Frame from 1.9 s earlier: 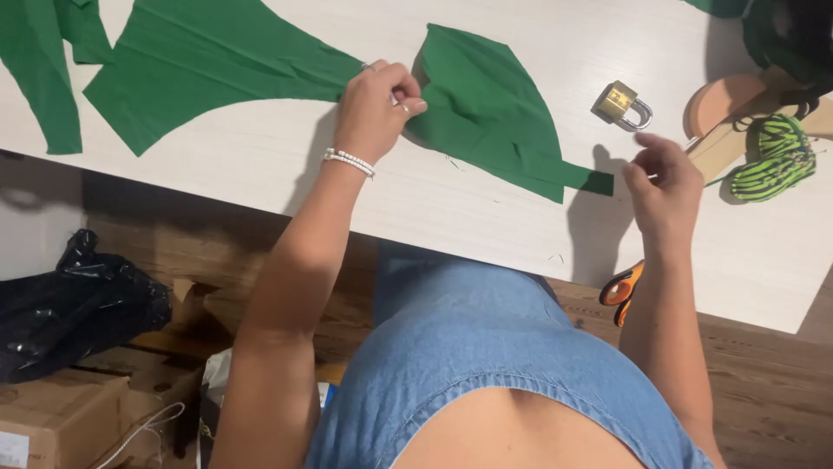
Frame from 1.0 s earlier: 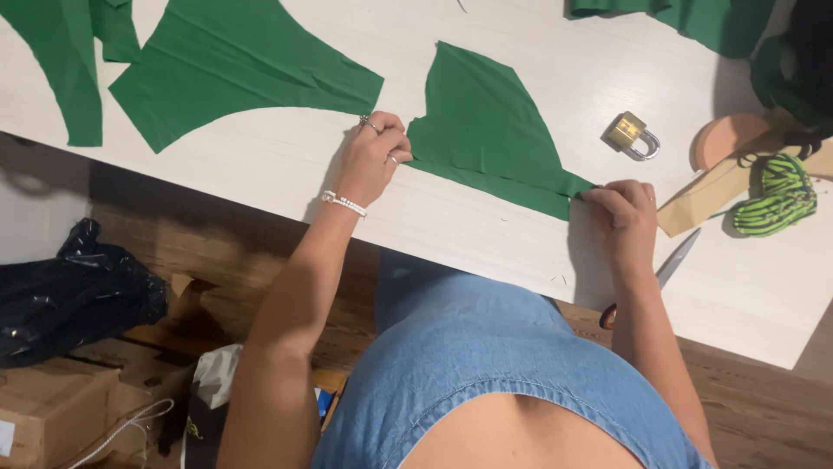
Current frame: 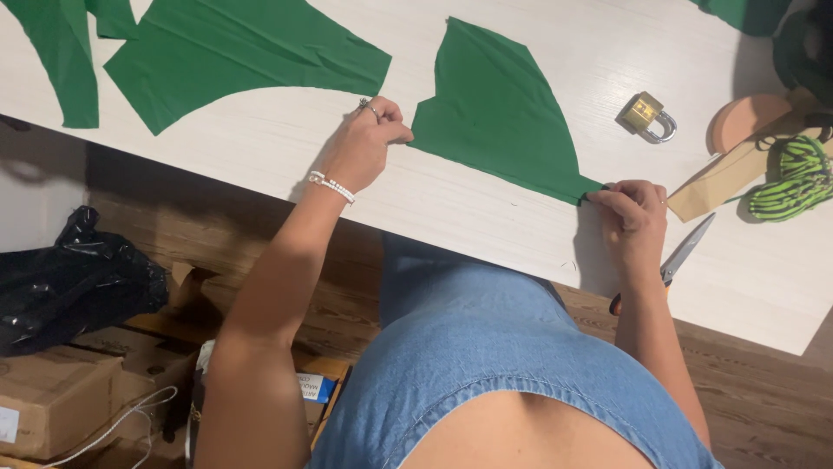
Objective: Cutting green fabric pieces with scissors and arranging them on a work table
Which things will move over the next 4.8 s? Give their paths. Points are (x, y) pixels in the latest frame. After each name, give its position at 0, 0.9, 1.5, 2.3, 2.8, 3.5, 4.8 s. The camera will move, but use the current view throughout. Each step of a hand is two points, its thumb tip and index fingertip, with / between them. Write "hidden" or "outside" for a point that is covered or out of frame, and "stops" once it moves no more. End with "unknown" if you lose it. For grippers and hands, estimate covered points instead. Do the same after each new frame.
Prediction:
orange-handled scissors: (666, 271) (666, 271) (666, 271) (666, 271) (694, 292) (753, 310) (824, 282)
left hand: (392, 132)/(404, 143) (392, 132)/(404, 144) (387, 136)/(405, 145) (390, 134)/(408, 144) (427, 194)/(458, 183) (505, 198)/(524, 187) (546, 211)/(562, 195)
right hand: (605, 199)/(595, 197) (603, 207)/(595, 202) (599, 206)/(593, 201) (602, 216)/(606, 202) (645, 296)/(656, 281) (700, 321)/(715, 291) (740, 257)/(711, 219)

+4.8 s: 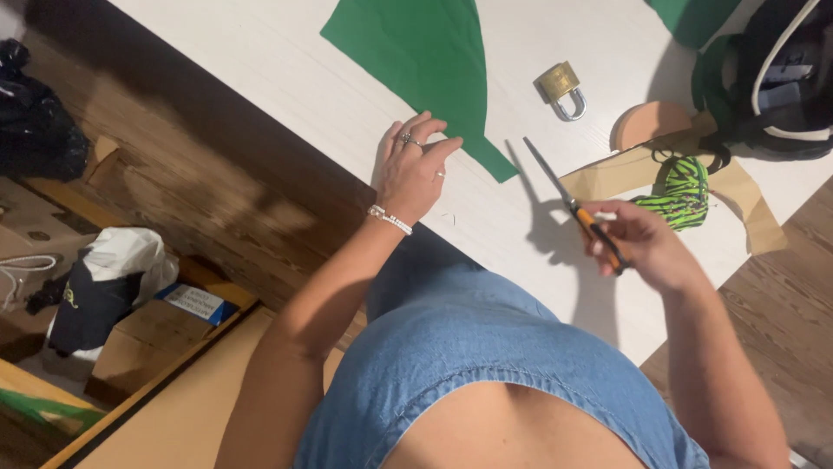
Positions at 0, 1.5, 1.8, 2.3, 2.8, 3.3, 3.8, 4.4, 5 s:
orange-handled scissors: (579, 212) (551, 184) (545, 185) (562, 193) (568, 171) (559, 167) (544, 182) (541, 189) (530, 180)
left hand: (439, 156)/(457, 143) (444, 154)/(459, 144) (442, 157)/(458, 145) (461, 145)/(461, 145) (471, 147)/(461, 146) stops
right hand: (592, 249)/(582, 208) (575, 211)/(557, 183) (567, 212)/(552, 182) (586, 223)/(563, 194) (592, 191)/(568, 174) (588, 178)/(556, 161) (570, 208)/(552, 179) (560, 221)/(547, 188) (544, 215)/(532, 181)

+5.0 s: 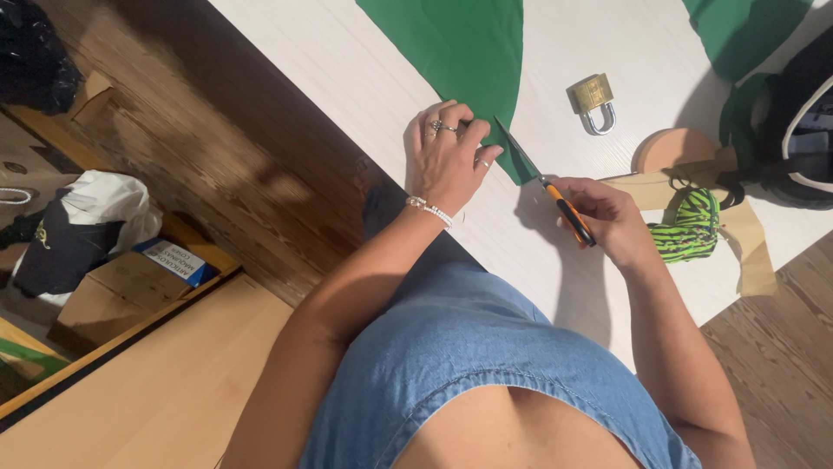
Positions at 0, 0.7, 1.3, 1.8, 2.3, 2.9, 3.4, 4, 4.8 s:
orange-handled scissors: (549, 186) (540, 180) (529, 164) (519, 151) (530, 163) (520, 160) (518, 157) (514, 144) (503, 136)
left hand: (498, 147)/(482, 134) (498, 146)/(483, 133) (498, 147)/(483, 131) (498, 147)/(484, 130) (501, 154)/(485, 135) (498, 152)/(484, 137) (497, 149)/(483, 138) (493, 150)/(484, 140) (481, 157)/(483, 140)
right hand: (557, 224)/(550, 188) (555, 214)/(545, 182) (540, 201)/(535, 166) (536, 186)/(527, 154) (543, 198)/(535, 166) (531, 197)/(524, 161) (533, 192)/(523, 159) (522, 180)/(518, 145) (515, 171)/(510, 139)

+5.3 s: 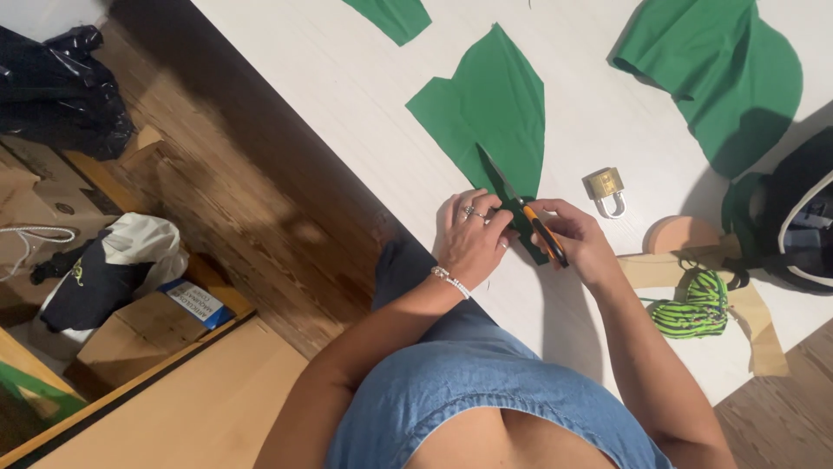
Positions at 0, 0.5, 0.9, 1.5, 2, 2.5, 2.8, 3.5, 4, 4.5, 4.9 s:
orange-handled scissors: (525, 208) (518, 196) (521, 198) (516, 189) (505, 177) (501, 170) (503, 171) (489, 152) (485, 142) (480, 135) (532, 129)
left hand: (504, 237)/(509, 217) (510, 235)/(507, 219) (457, 171)/(453, 157) (445, 160)/(444, 142) stops
right hand: (532, 239)/(527, 211) (525, 226)/(520, 199) (529, 227)/(524, 201) (525, 218)/(518, 192) (512, 205)/(506, 179) (509, 202)/(505, 174) (513, 201)/(506, 173) (501, 182)/(493, 155) (496, 172)/(489, 144) (489, 166)/(482, 138) (530, 161)/(536, 127)

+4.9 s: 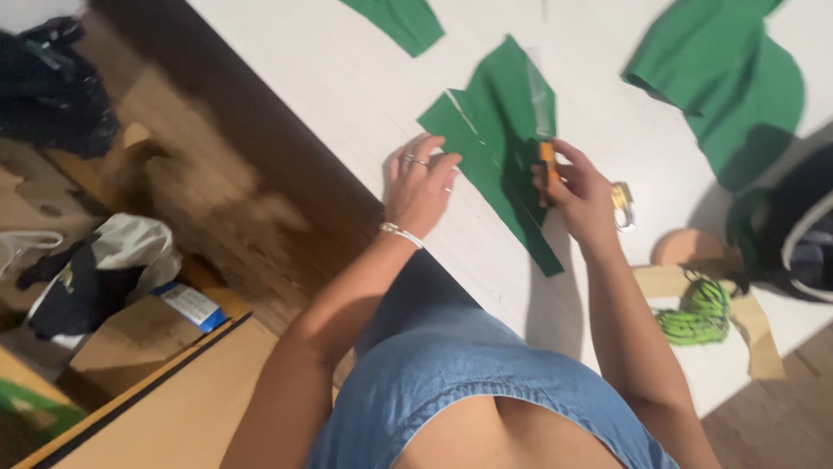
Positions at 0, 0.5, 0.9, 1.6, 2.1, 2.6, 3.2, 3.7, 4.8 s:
orange-handled scissors: (547, 146) (649, 205) (655, 246) (428, 129) (342, 226) (380, 198) (352, 152) (406, 256) (590, 366)
curved triangular green fabric piece: (510, 111) (542, 114) (550, 103) stops
left hand: (455, 169)/(457, 158) (451, 171)/(456, 156) (448, 164)/(450, 150) (310, 53)/(327, 56) (329, 23)/(318, 27) (344, 33)/(347, 42) (386, 54)/(405, 63) (398, 67)/(411, 75) (452, 92)/(466, 67)
right hand: (544, 178)/(550, 143) (626, 223)/(660, 186) (621, 259)/(652, 234) (418, 159)/(453, 170) (334, 258)/(353, 240) (385, 235)/(364, 207) (349, 185)/(374, 172) (389, 271)/(410, 272) (580, 361)/(568, 374)

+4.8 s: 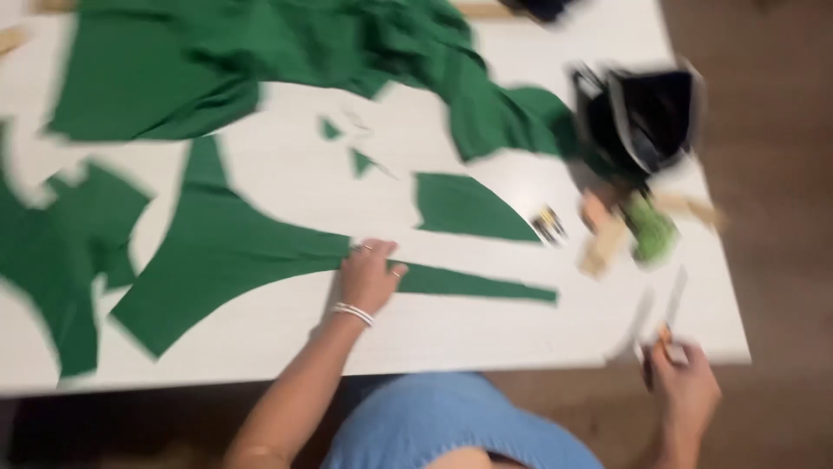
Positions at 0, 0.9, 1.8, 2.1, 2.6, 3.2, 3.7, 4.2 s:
orange-handled scissors: (665, 334) (588, 333) stops
left hand: (402, 268)/(394, 247) (225, 283)/(224, 276) (248, 203)/(240, 179) stops
right hand: (655, 336)/(660, 352) (412, 286)/(410, 268) (267, 278)/(281, 240) (273, 272)/(285, 240) (274, 271)/(286, 239) (279, 268)/(286, 239) stops

